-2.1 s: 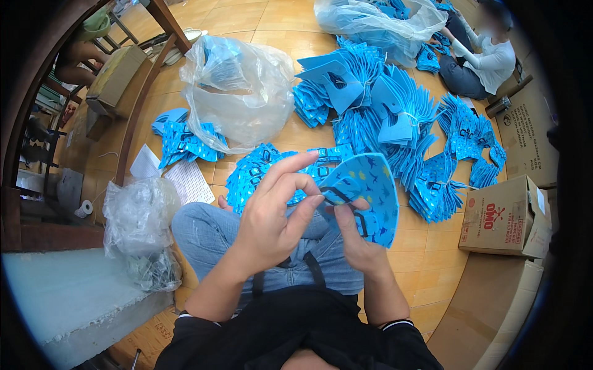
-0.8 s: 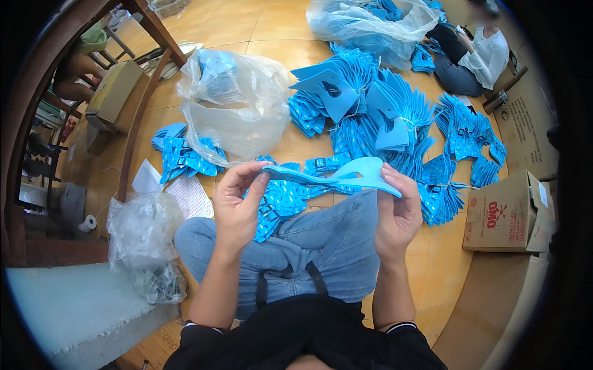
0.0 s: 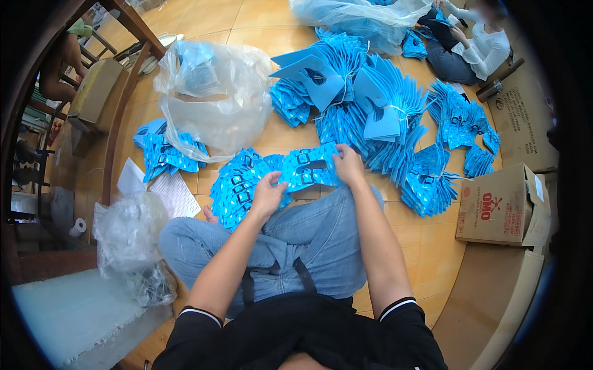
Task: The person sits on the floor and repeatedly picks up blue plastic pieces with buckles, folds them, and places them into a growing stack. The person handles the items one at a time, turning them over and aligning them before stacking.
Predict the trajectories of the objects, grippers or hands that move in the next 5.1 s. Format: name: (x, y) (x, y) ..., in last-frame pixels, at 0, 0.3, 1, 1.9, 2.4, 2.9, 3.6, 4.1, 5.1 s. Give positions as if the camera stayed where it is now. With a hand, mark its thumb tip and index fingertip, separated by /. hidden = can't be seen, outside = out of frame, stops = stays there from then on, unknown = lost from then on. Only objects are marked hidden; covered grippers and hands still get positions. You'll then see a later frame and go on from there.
blue dinosaur-print piece with black buckles: (310, 168) (297, 165) (295, 183) stops
blue dinosaur-print piece with black buckles: (248, 189) (248, 189) (243, 203) (218, 228) (139, 334) (133, 359) outside (199, 310) (153, 356)
left hand: (288, 181)/(281, 171) (279, 186)/(272, 176) (260, 204)/(251, 190) (277, 201)/(269, 182) (235, 189)/(237, 169) (248, 197)/(243, 167) (259, 210)/(260, 174) (275, 240)/(272, 185) (244, 196)/(245, 184)
right hand: (336, 152)/(338, 144) (335, 153)/(339, 146) (313, 180)/(314, 165) (313, 175)/(306, 165) (345, 179)/(344, 173) (350, 176)/(345, 171) (344, 191)/(338, 185) (364, 176)/(358, 168) (348, 194)/(349, 180)

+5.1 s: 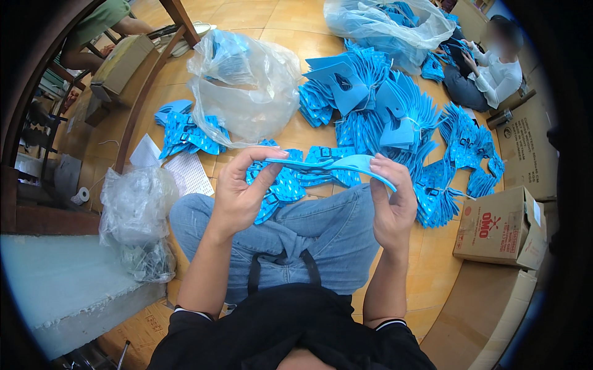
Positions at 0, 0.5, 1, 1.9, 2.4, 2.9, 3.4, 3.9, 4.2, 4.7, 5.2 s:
blue dinosaur-print piece with black buckles: (322, 167) (325, 154) (330, 135) (377, 149) (332, 157) (365, 164) stops
blue dinosaur-print piece with black buckles: (275, 189) (275, 189) (275, 189) (275, 189) (275, 189) (272, 184) (300, 159) (412, 145) (403, 151) (402, 137) (397, 124)
left hand: (278, 169)/(280, 159) (269, 157)/(266, 142) (247, 150)/(270, 142) (286, 146)/(287, 144) (284, 194)/(280, 180) (270, 204)/(270, 187) (286, 187)/(289, 168) (350, 138)/(351, 117) (335, 138)/(335, 129) (324, 129)/(334, 121) (293, 112)/(319, 121)
right hand: (370, 181)/(372, 168) (366, 179)/(368, 156) (410, 176)/(374, 157) (364, 162)/(360, 164) (349, 166)/(358, 167) (340, 171)/(345, 169) (339, 169)/(335, 165) (426, 178)/(429, 168) (419, 177)/(424, 170) (438, 183)/(437, 159) (453, 186)/(438, 152)

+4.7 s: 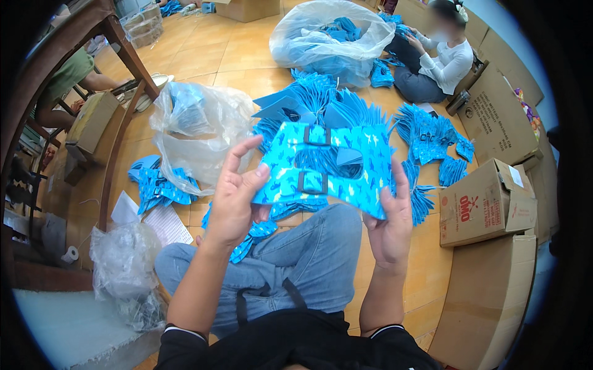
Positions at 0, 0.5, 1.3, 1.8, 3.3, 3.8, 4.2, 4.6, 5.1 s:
blue dinosaur-print piece with black buckles: (321, 164) (300, 152) (320, 195) (327, 195) (279, 195) (285, 196) stops
blue dinosaur-print piece with black buckles: hidden hidden hidden (240, 218) (242, 222) (236, 216) (308, 191) (302, 200) (305, 197)
left hand: (263, 170)/(272, 160) (234, 161)/(257, 164) (283, 193)/(289, 177) (300, 196)/(308, 195) (255, 242)/(248, 228) (243, 231)/(238, 217) (287, 215)/(279, 189) (264, 201)/(265, 189) (261, 201)/(260, 189)
right hand: (386, 189)/(384, 166) (402, 188)/(384, 160) (367, 202)/(359, 199) (358, 200)/(349, 203) (313, 183)/(321, 183) (313, 178)/(317, 172) (341, 202)/(332, 194) (342, 206)/(344, 197) (348, 201)/(352, 186)

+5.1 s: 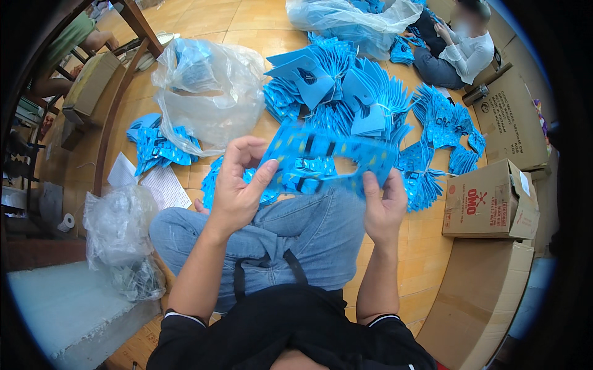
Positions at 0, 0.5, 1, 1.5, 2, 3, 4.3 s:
blue dinosaur-print piece with black buckles: (323, 165) (349, 145) (339, 155) (335, 168) (305, 154) (296, 161) (296, 161)
blue dinosaur-print piece with black buckles: hidden hidden hidden hidden (235, 186) (240, 187) (306, 174)
left hand: (272, 165)/(271, 152) (240, 154)/(273, 155) (269, 177)/(277, 158) (270, 154)/(279, 156) (281, 163)/(275, 155) (241, 204)/(234, 185) (264, 176)/(267, 167)
right hand: (367, 175)/(373, 159) (403, 173)/(381, 161) (387, 179)/(388, 149) (367, 165)/(358, 162) (326, 144)/(332, 144) (302, 173)/(304, 157) (344, 181)/(345, 171)

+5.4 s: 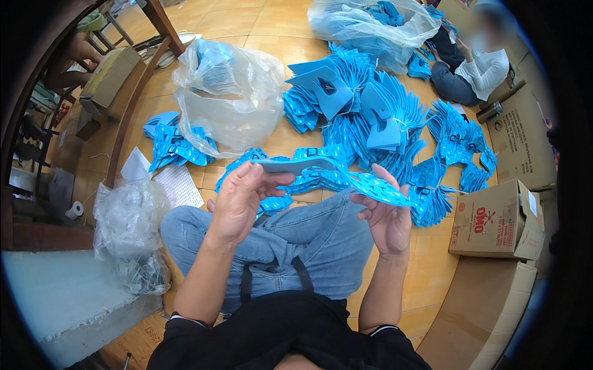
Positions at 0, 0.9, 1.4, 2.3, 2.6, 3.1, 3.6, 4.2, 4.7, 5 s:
blue dinosaur-print piece with black buckles: (329, 170) (268, 123) (248, 111) (255, 103) (261, 125) (231, 173) (230, 180) (230, 181) (233, 184) (226, 181)
left hand: (254, 166)/(279, 169) (241, 171)/(230, 150) (228, 180)/(204, 159) (254, 182)/(231, 174) (269, 199)/(247, 186) (240, 187)/(233, 158) (251, 197)/(233, 175) (250, 196)/(230, 176) (252, 204)/(232, 183) (247, 199)/(226, 176)
right hand: (409, 184)/(374, 166) (322, 161)/(325, 133) (286, 147)/(285, 134) (289, 166)/(295, 134) (283, 162)/(292, 125) (271, 176)/(276, 152) (268, 186)/(271, 174) (273, 189)/(278, 173) (277, 186)/(284, 174) (268, 189)/(275, 173)

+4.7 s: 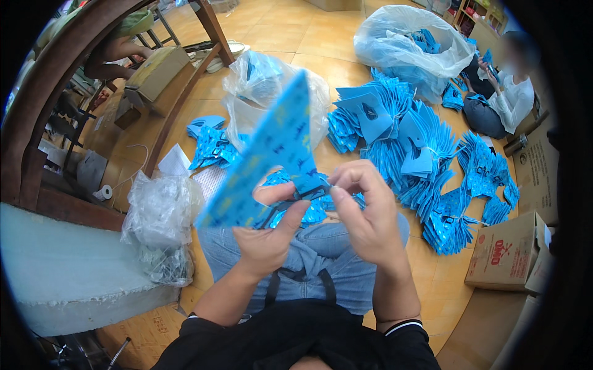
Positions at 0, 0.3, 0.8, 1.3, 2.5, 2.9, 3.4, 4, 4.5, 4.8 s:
blue dinosaur-print piece with black buckles: (285, 190) (280, 186) (282, 187) (280, 189) (285, 187) (286, 187) (324, 164) (327, 165) (334, 168) (334, 168)
left hand: (305, 207)/(292, 186) (302, 203)/(287, 180) (301, 209)/(287, 185) (305, 209)/(289, 183) (299, 197)/(290, 175) (299, 193)/(292, 175) (298, 193)/(282, 153) (299, 197)/(294, 168) (313, 200)/(315, 182) (313, 198)/(315, 182)
right hand: (330, 194)/(337, 185) (324, 195)/(333, 182) (330, 196)/(339, 186) (326, 199)/(333, 188) (323, 210)/(330, 187) (323, 208)/(333, 188) (349, 192)/(362, 184) (346, 192)/(355, 184) (324, 205)/(331, 174) (329, 203)/(340, 172)

